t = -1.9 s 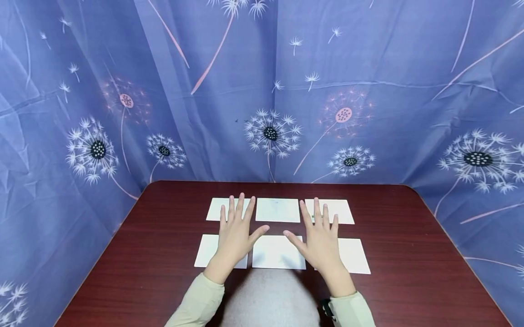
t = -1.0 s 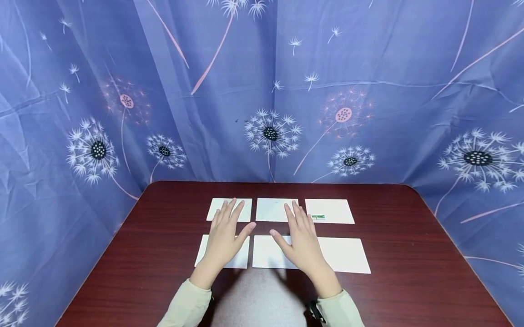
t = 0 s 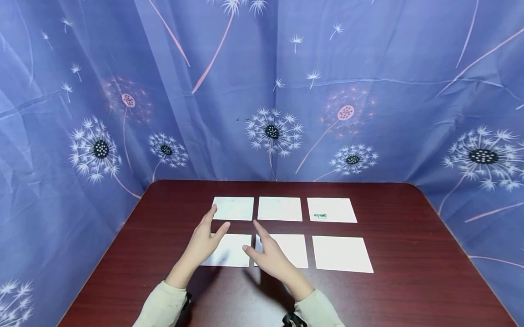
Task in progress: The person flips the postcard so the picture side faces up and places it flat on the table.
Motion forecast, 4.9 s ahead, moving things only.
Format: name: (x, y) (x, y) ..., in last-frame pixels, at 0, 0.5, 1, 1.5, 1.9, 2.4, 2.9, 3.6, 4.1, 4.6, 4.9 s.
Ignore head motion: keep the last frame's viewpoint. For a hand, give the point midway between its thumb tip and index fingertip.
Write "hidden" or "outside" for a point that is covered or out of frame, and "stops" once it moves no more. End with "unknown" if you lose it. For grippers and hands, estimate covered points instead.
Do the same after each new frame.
red postcard with white back: (224, 250) (224, 250) (224, 250) (224, 250) (225, 250) (225, 249) (224, 246) (225, 241) (225, 231) stops
left hand: (224, 214) (215, 226) (210, 240) (210, 244) (209, 242) (206, 239) (203, 239) (202, 235) (202, 230) stops
right hand: (251, 233) (246, 241) (245, 245) (244, 248) (245, 246) (249, 245) (251, 242) (252, 235) (252, 229) stops

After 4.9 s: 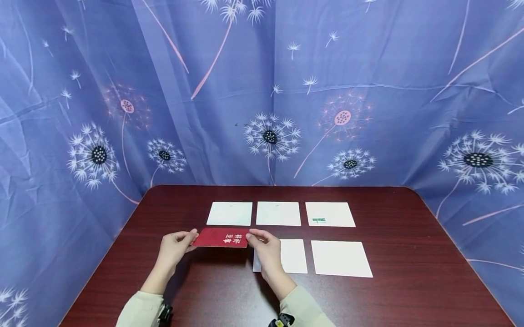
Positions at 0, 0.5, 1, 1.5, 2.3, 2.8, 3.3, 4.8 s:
red postcard with white back: (221, 238) (223, 240) (221, 247) (221, 252) stops
left hand: (198, 233) (201, 237) (203, 242) (203, 248) (204, 249) (205, 249) (223, 243) (258, 252)
right hand: (251, 233) (251, 237) (249, 244) (247, 250) (248, 250) (250, 249) (258, 240) (305, 248)

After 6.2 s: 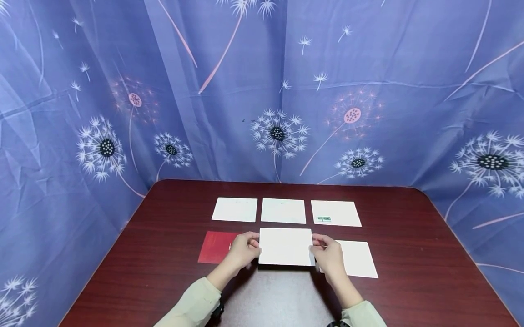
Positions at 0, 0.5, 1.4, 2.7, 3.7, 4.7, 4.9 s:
left hand: (262, 245) (263, 244) (262, 239) (262, 240) (263, 248) (280, 240) (294, 239)
right hand: (315, 242) (316, 237) (322, 232) (313, 240) (308, 251) (322, 241) (336, 239)

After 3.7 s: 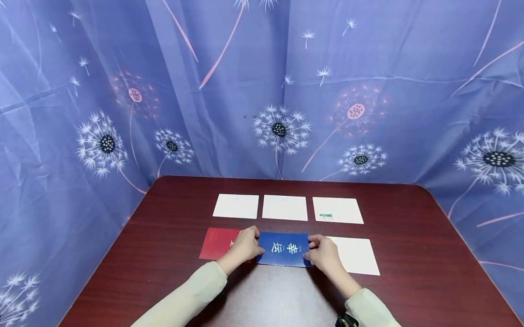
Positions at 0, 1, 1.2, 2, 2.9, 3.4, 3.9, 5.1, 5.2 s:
left hand: (264, 245) (282, 238) (296, 237) (324, 250) (325, 252) (326, 249) (326, 246) (328, 242) (329, 242)
right hand: (310, 249) (324, 238) (338, 237) (373, 248) (375, 253) (381, 254) (380, 252) (389, 242) (389, 242)

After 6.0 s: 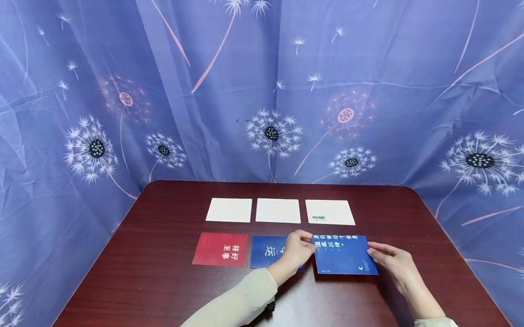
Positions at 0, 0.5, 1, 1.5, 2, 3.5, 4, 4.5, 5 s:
left hand: (319, 244) (316, 243) (313, 247) (312, 244) (309, 239) (254, 197) (230, 187) (213, 191) (210, 198)
right hand: (367, 247) (367, 247) (366, 251) (365, 252) (364, 254) (294, 199) (271, 193) (255, 197) (252, 204)

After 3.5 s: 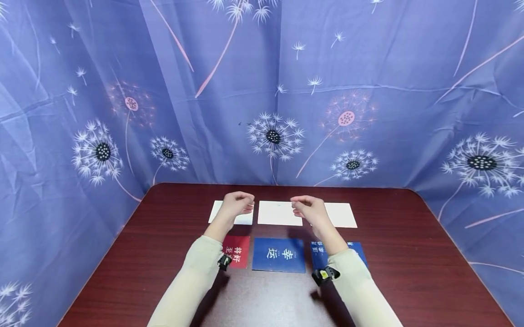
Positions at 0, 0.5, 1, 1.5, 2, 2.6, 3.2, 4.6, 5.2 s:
blue postcard with small text lines: (232, 213) (232, 213) (232, 213) (232, 213) (233, 213) (231, 211) (230, 207) stops
left hand: (255, 199) (233, 189) (215, 194) (212, 200) (214, 202) (214, 205) (211, 208) (207, 200) (210, 202)
right hand: (296, 201) (273, 195) (257, 199) (254, 206) (252, 209) (254, 209) (252, 207) stops

